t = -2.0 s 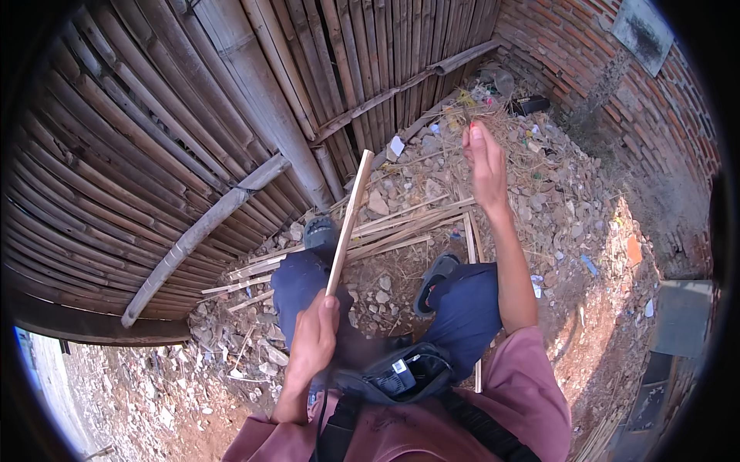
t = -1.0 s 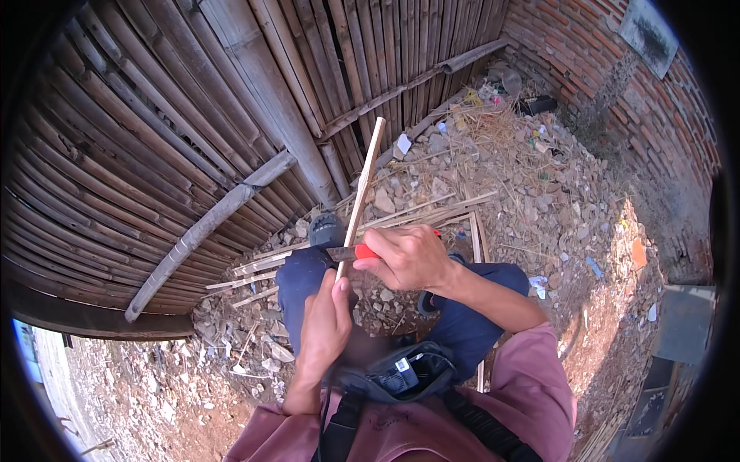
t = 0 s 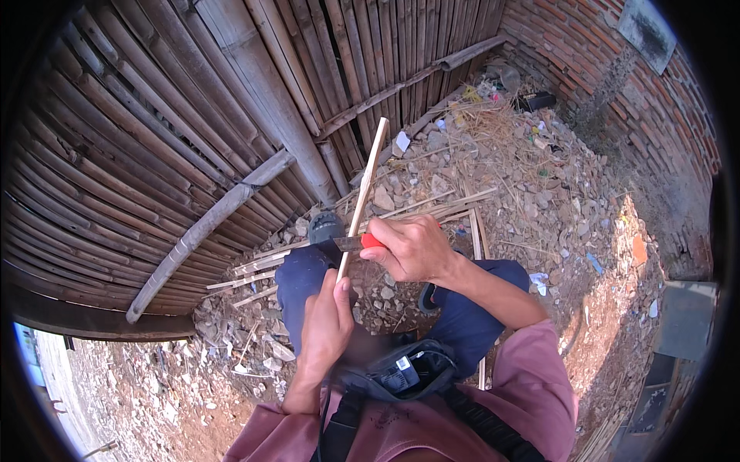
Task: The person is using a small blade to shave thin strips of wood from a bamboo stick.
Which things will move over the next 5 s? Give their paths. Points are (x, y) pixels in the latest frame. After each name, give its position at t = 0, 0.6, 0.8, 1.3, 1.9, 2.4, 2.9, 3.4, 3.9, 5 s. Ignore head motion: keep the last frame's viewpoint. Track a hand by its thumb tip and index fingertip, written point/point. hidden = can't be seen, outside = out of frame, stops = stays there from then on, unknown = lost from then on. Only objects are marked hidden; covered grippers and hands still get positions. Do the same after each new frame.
pale bamboo stick: (362, 202) (346, 215) (341, 214) (346, 215) (350, 224) (331, 230) (376, 223) (380, 239) (413, 208) (449, 174)
red utility knife: (371, 241) (378, 200) (372, 196) (375, 205) (372, 208) (506, 101) (425, 183) (442, 166) (517, 70) (485, 171)
left hand: (340, 278)/(343, 288) (334, 278)/(336, 287) (329, 278)/(333, 290) (332, 286)/(332, 291) (336, 284)/(338, 288) (317, 296)/(321, 310) (343, 288)/(347, 316) (356, 307)/(373, 294) (349, 360)/(333, 310) (374, 268)/(380, 281)
right hand: (361, 253)/(382, 240) (364, 213)/(389, 204) (359, 206)/(384, 195) (365, 216)/(382, 205) (362, 218)/(384, 208) (498, 96)/(493, 110) (409, 174)/(381, 164) (416, 170)/(411, 162) (519, 19)/(499, 18) (461, 156)/(442, 138)

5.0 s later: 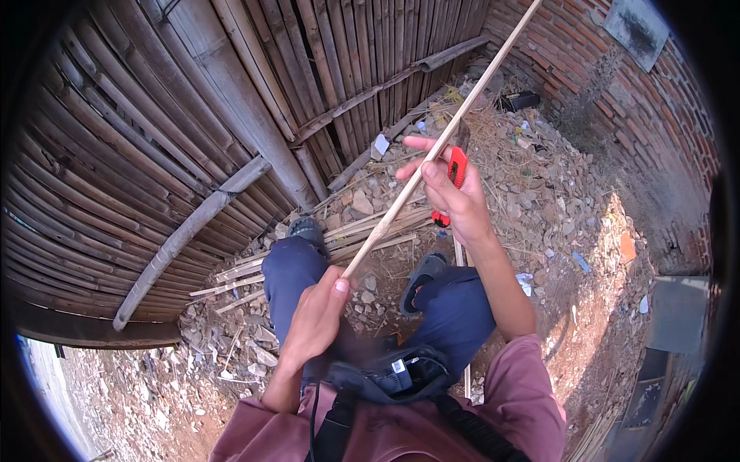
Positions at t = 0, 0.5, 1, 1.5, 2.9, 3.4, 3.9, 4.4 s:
pale bamboo stick: (416, 179) (429, 162) (411, 153) (409, 156) (370, 163) (374, 179) (364, 165) (359, 165)
red utility knife: (454, 176) (464, 155) (400, 227) (393, 237) (360, 264) (458, 136) (359, 260) (360, 251)
left hand: (342, 276)/(350, 289) (365, 239)/(376, 264) (358, 262)/(359, 257) (351, 278)/(350, 266) (335, 285)/(331, 280) (333, 297)/(329, 299) (339, 285)/(327, 280) (335, 281)/(328, 280)
right hand: (428, 161)/(409, 142) (450, 152)/(430, 132) (374, 242)/(404, 226) (368, 252)/(401, 234) (344, 282)/(373, 259) (443, 135)/(457, 147) (344, 276)/(368, 257) (347, 258)/(375, 242)

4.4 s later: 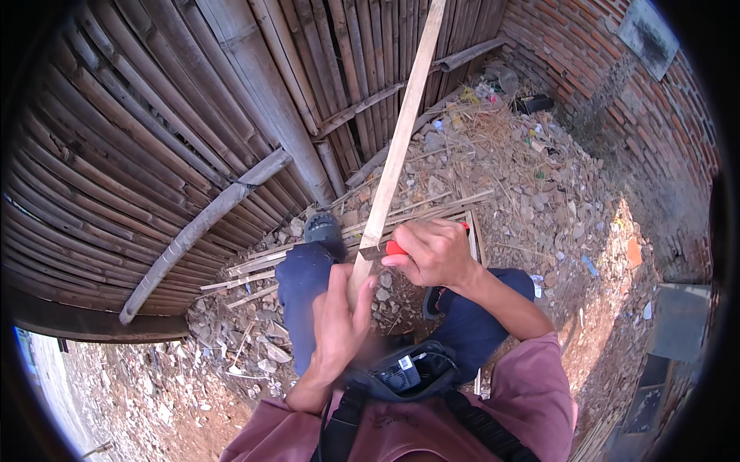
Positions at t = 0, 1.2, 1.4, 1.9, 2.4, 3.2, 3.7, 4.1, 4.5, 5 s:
pale bamboo stick: (394, 162) (395, 166) (396, 164) (397, 169) (397, 166) (407, 178) (396, 171) (394, 179) (390, 174) (398, 176)
red utility knife: (394, 247) (393, 245) (396, 239) (411, 238) (387, 259) (498, 138) (388, 256) (482, 140) (399, 257) (392, 257)
left hand: (367, 278)/(359, 277) (366, 280)/(363, 279) (367, 279)/(364, 276) (354, 283)/(365, 299) (355, 278)/(364, 294) (357, 291)/(365, 312) (351, 276)/(366, 301) (346, 296)/(358, 321) (342, 279)/(362, 308) (350, 280)/(364, 308)
right hand: (382, 254)/(408, 239) (379, 258)/(404, 239) (382, 248)/(406, 232) (396, 249)/(417, 234) (374, 274)/(400, 257) (488, 139)/(490, 150) (373, 273)/(400, 254) (469, 146)/(479, 156) (384, 273)/(407, 253) (379, 271)/(400, 248)

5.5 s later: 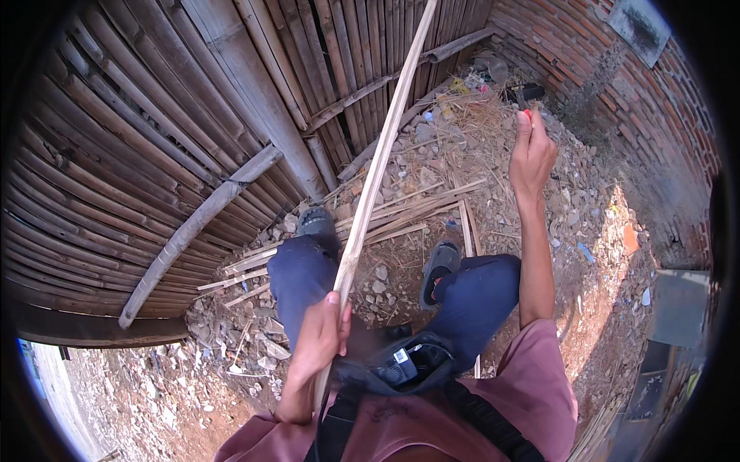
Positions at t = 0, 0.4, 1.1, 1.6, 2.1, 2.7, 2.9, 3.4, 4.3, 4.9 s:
red utility knife: (527, 115) (390, 243) (435, 163) (389, 240) (382, 245) (480, 143) (393, 237) (378, 249) (383, 255) (386, 247)
left hand: (330, 290)/(345, 320) (342, 268)/(355, 292) (347, 280)/(352, 295) (334, 275)/(354, 295) (355, 279)/(355, 283) (334, 285)/(342, 299) (342, 282)/(343, 295) (355, 285)/(345, 285) (348, 286)/(349, 282) (355, 281)/(354, 281)
right hand: (512, 116)/(510, 131) (376, 254)/(397, 240) (429, 164)/(440, 173) (376, 251)/(396, 237) (365, 260)/(394, 241) (472, 145)/(477, 159) (376, 251)/(398, 236) (364, 262)/(391, 245) (367, 274)/(394, 251) (370, 261)/(398, 239)

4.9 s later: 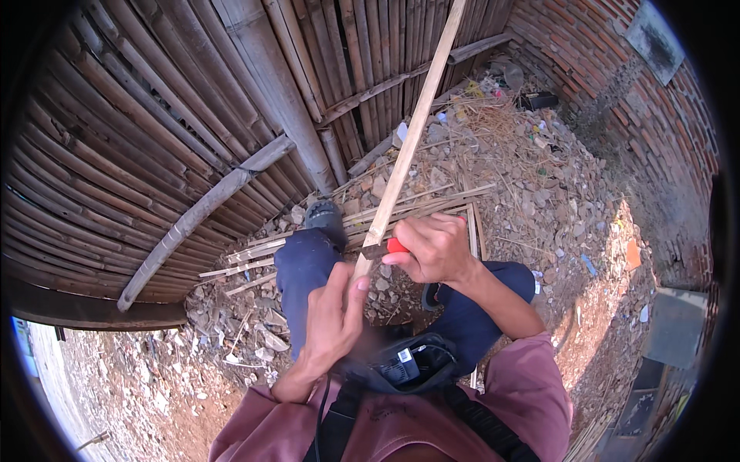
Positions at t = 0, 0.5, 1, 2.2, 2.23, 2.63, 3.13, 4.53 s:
pale bamboo stick: (404, 162) (408, 170) (398, 164) (403, 163) (402, 163) (412, 164) (432, 177) (415, 154)
red utility knife: (397, 245) (511, 136) (392, 251) (440, 194) (429, 208) (402, 247) (479, 145) (410, 238)
left hand: (363, 278)/(362, 277) (359, 293)/(361, 302) (348, 279)/(360, 294) (348, 286)/(351, 291) (349, 286)/(350, 289) (361, 286)/(357, 286) (366, 307)/(361, 307) (388, 266)/(373, 258)
right hand: (380, 258)/(409, 237) (507, 139)/(498, 153) (375, 269)/(402, 248) (432, 200)/(444, 199) (415, 217)/(433, 210) (383, 265)/(415, 244) (474, 147)/(475, 163) (394, 254)/(408, 235)

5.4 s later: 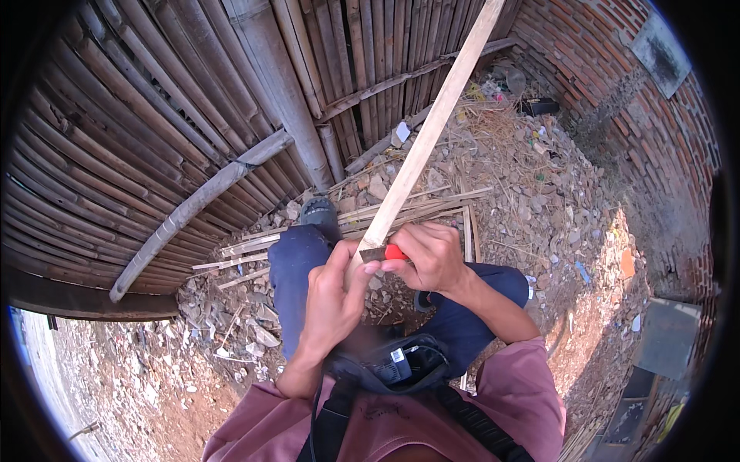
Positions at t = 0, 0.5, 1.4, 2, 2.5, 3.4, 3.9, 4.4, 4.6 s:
pale bamboo stick: (419, 156) (439, 161) (426, 156) (440, 162) (407, 163) (407, 160) (408, 158) (396, 161) (407, 159)
red utility knife: (393, 253) (398, 253) (394, 259) (399, 257) (402, 248) (390, 253) (417, 215) (392, 244) (390, 247)
left hand: (373, 261)/(368, 253) (373, 261)/(365, 263) (375, 264)/(372, 259) (378, 262)/(369, 271) (377, 268)/(376, 265) (370, 257)/(368, 258) (371, 265)/(361, 263) (356, 271)/(356, 262) (358, 269)/(361, 265)
right hand: (375, 268)/(400, 247) (376, 264)/(401, 246) (372, 273)/(398, 252) (376, 267)/(403, 248) (377, 265)/(403, 247) (372, 266)/(397, 248) (398, 222)/(424, 216) (375, 259)/(402, 244) (373, 262)/(400, 247)

